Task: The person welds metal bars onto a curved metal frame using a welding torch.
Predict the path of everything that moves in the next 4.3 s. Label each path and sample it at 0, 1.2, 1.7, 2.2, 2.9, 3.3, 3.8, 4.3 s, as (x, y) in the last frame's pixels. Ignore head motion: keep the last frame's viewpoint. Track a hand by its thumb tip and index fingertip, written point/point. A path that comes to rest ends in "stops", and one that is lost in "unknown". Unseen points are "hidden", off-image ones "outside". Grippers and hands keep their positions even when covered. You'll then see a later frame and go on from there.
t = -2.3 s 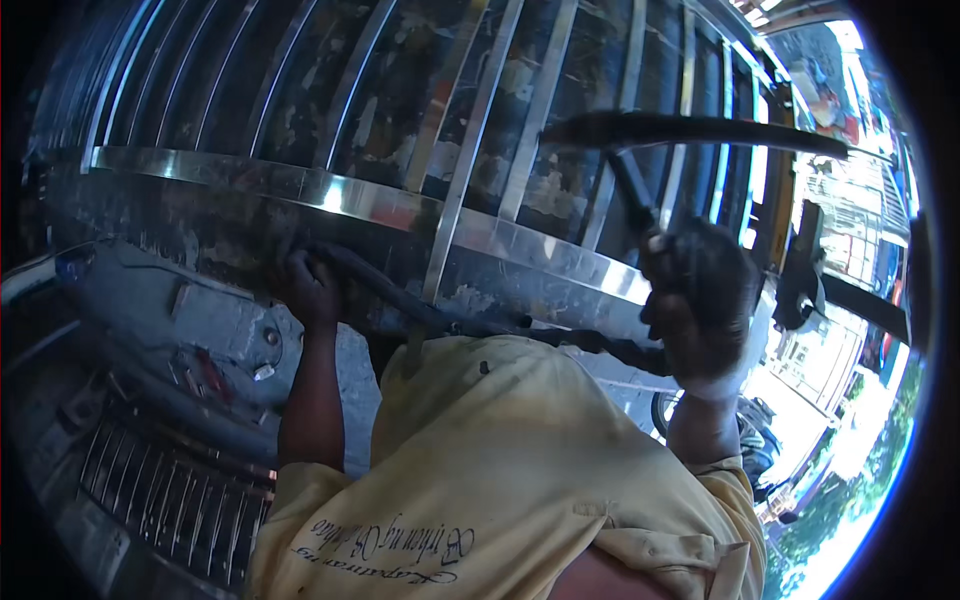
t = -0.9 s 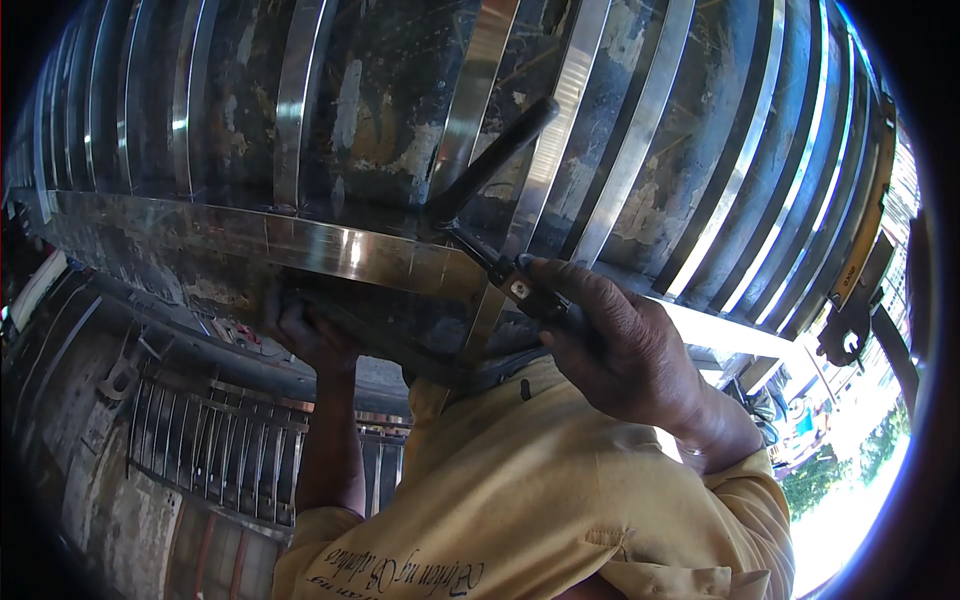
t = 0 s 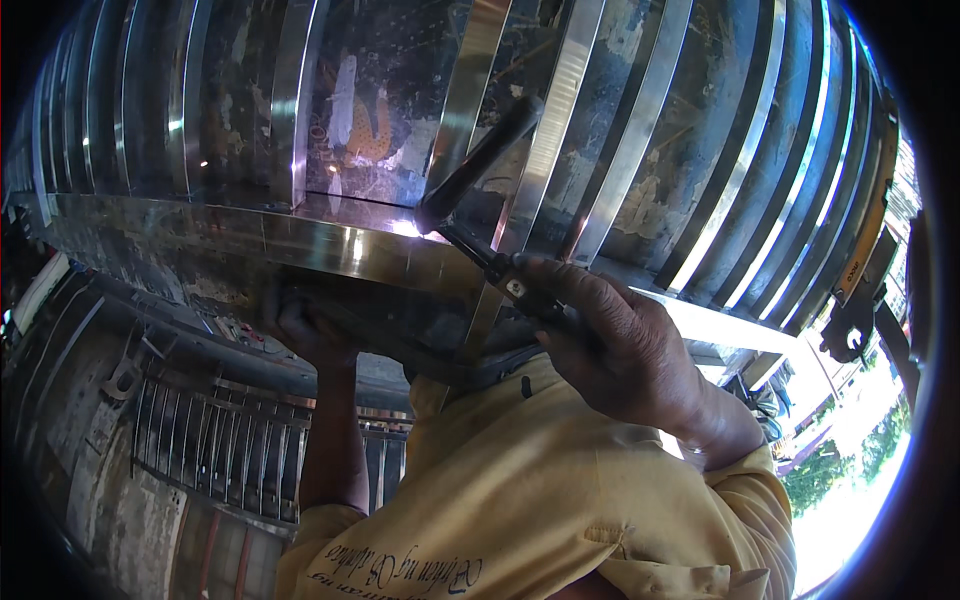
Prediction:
black TIG welding torch: (504, 273) (508, 270) (513, 264) (520, 258) (515, 268) (525, 262) stops
right hand: (550, 337)/(535, 260) (558, 332)/(539, 252) (558, 327)/(543, 246) (567, 323)/(553, 241) (562, 326)/(545, 248) (574, 324)/(556, 245) stops

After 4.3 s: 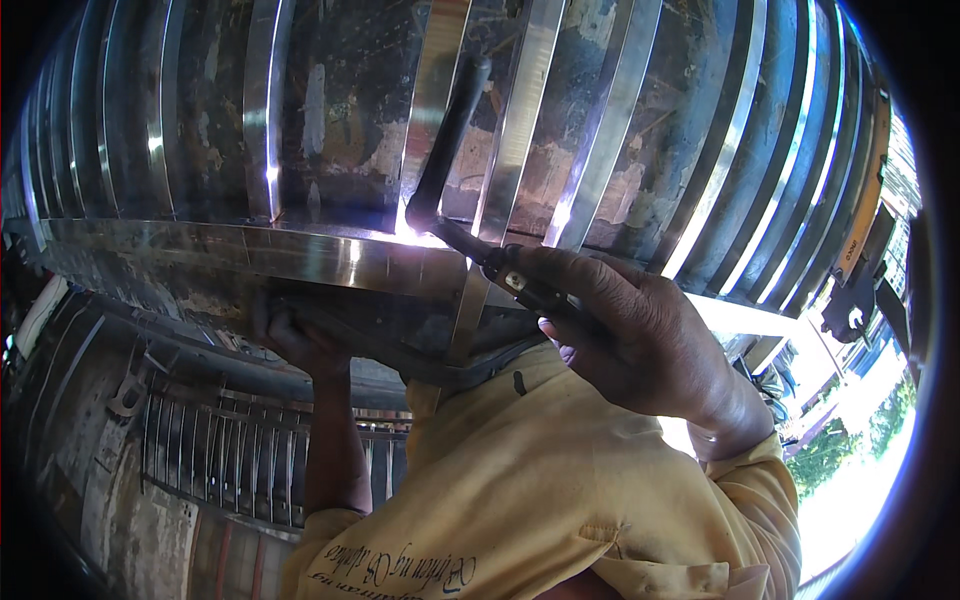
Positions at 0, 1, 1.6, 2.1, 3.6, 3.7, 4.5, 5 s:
black TIG welding torch: (501, 267) (504, 266) (499, 257) (475, 265) (623, 301) (625, 299) (638, 295) (631, 289)
left hand: (311, 313)/(290, 302) (311, 317)/(287, 300) (309, 315)/(288, 297) (310, 315)/(289, 299) (291, 302)/(270, 294) stops
right hand: (555, 328)/(528, 248) (567, 325)/(533, 251) (556, 320)/(527, 240) (533, 325)/(504, 247) (646, 353)/(655, 300) (647, 353)/(656, 301) (658, 348)/(665, 293) (655, 344)/(660, 282)

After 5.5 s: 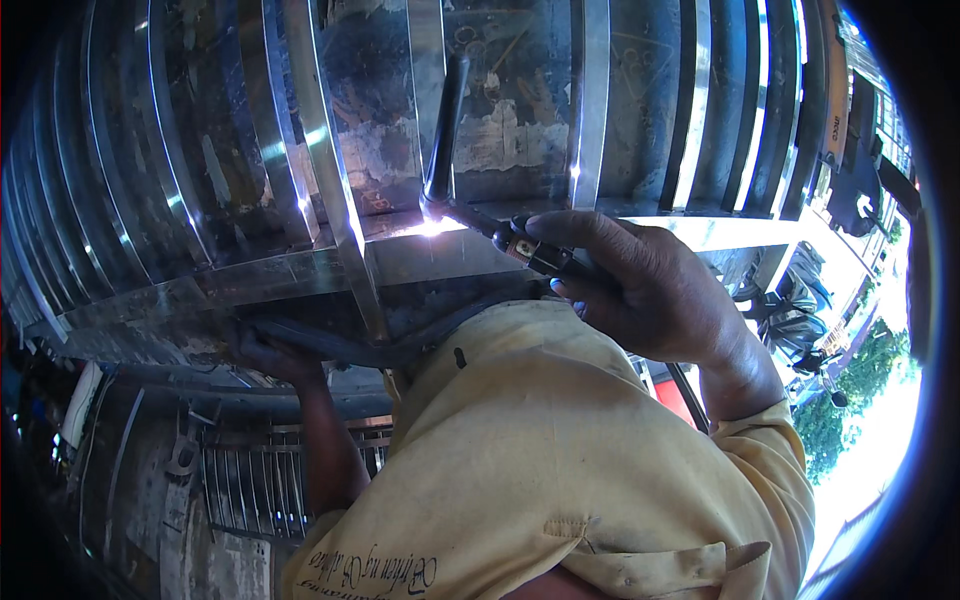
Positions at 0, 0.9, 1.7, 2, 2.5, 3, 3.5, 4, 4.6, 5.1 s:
black TIG welding torch: (511, 238) (518, 236) (526, 231) (525, 234) (528, 237) (529, 237) (532, 237) (533, 239) (537, 241) (581, 210)
right hand: (568, 287)/(543, 228) (578, 288)/(552, 231) (580, 284)/(559, 222) (585, 286)/(560, 225) (588, 287)/(564, 224) (589, 287)/(566, 228) (590, 286)/(567, 225) (591, 288)/(565, 226) (585, 291)/(568, 227) (630, 269)/(627, 196)

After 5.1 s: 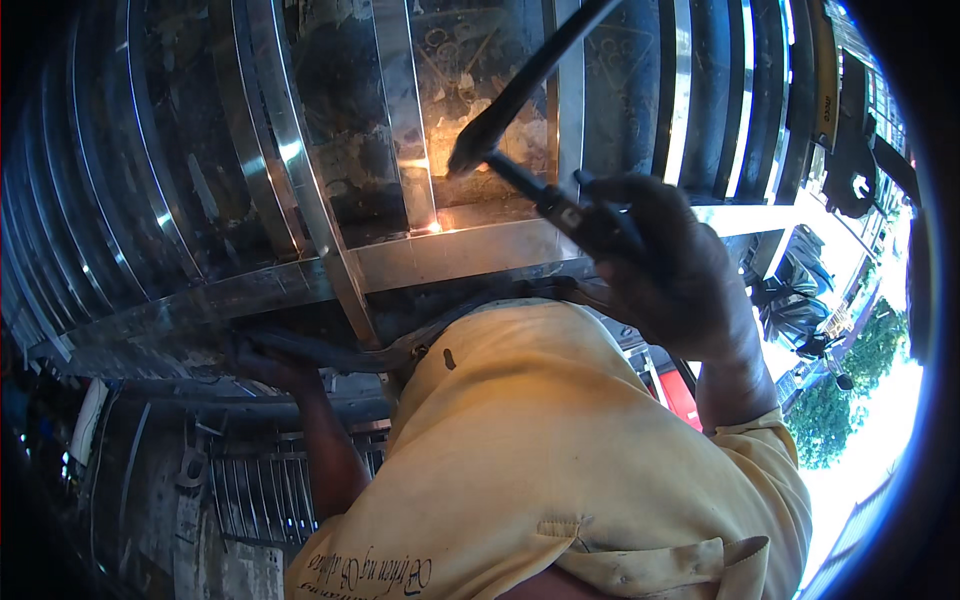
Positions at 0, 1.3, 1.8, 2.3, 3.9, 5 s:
black TIG welding torch: (557, 207) (628, 232) (630, 227) (631, 227) (638, 231) (641, 227)
black sleeved torch cable: (382, 360) (482, 306) (485, 307) stops
left hand: (260, 331)/(250, 327) (259, 334)/(238, 334) (255, 334)/(233, 336) stops
right hand: (611, 264)/(603, 190) (659, 280)/(653, 219) (671, 273)/(663, 219) (672, 270)/(660, 220) (677, 273)/(663, 224) (672, 278)/(667, 218)

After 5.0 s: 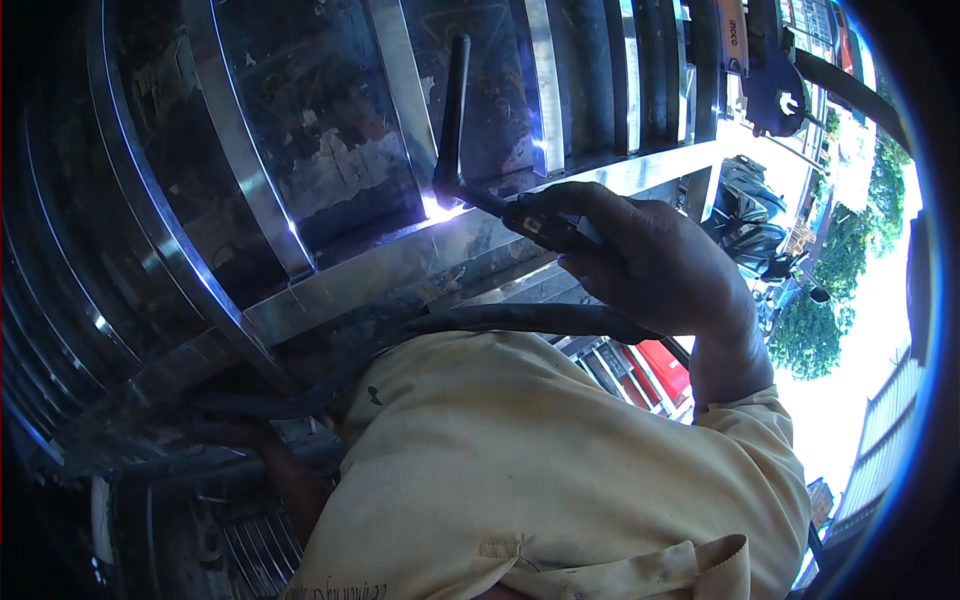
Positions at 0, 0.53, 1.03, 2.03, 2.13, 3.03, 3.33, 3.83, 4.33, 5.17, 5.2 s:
black TIG welding torch: (518, 216) (519, 217) (523, 217) (521, 219) (516, 222) (655, 255) (643, 417) (620, 471) (706, 447) (793, 410) (794, 411)
black sleeved torch cable: (427, 322) (428, 323) hidden hidden hidden (430, 281) (408, 293) (395, 347) (510, 412) (662, 299) (667, 296)
right hand: (567, 260)/(544, 198) (570, 260)/(546, 200) (571, 257)/(548, 207) (568, 264)/(549, 205) (565, 265)/(545, 205) (663, 326)/(683, 244) (662, 447)/(647, 392) (617, 493)/(617, 459) (694, 462)/(704, 446) (782, 416)/(787, 400) (782, 417)/(787, 400)

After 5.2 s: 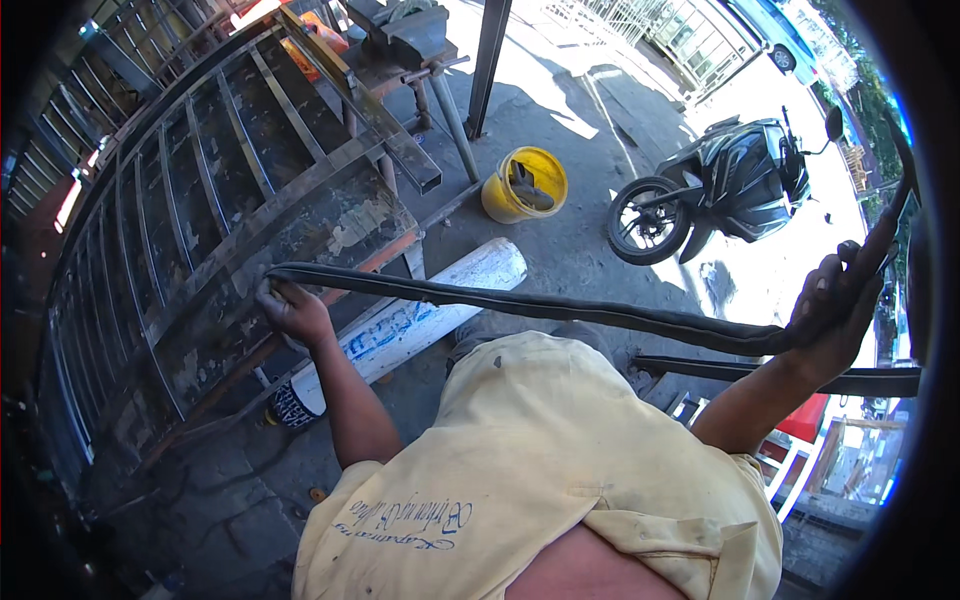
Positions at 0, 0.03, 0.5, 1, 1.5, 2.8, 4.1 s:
black TIG welding torch: (879, 240) (881, 236) (722, 11) outside (215, 172) (245, 217) (239, 212)
black sleeved torch cable: (533, 306) (538, 299) (499, 238) (412, 150) (392, 203) (361, 205) (361, 206)
left hand: (278, 279)/(272, 277) (288, 271)/(283, 269) (284, 265)/(276, 263) (296, 262)/(291, 268) (308, 289)/(304, 297) (310, 280)/(307, 286) (310, 281)/(308, 286)
right hand: (874, 285)/(848, 242) (875, 285)/(847, 240) (742, 38)/(699, 22) outside (231, 165)/(214, 162) (264, 203)/(245, 207) (257, 198)/(239, 204)

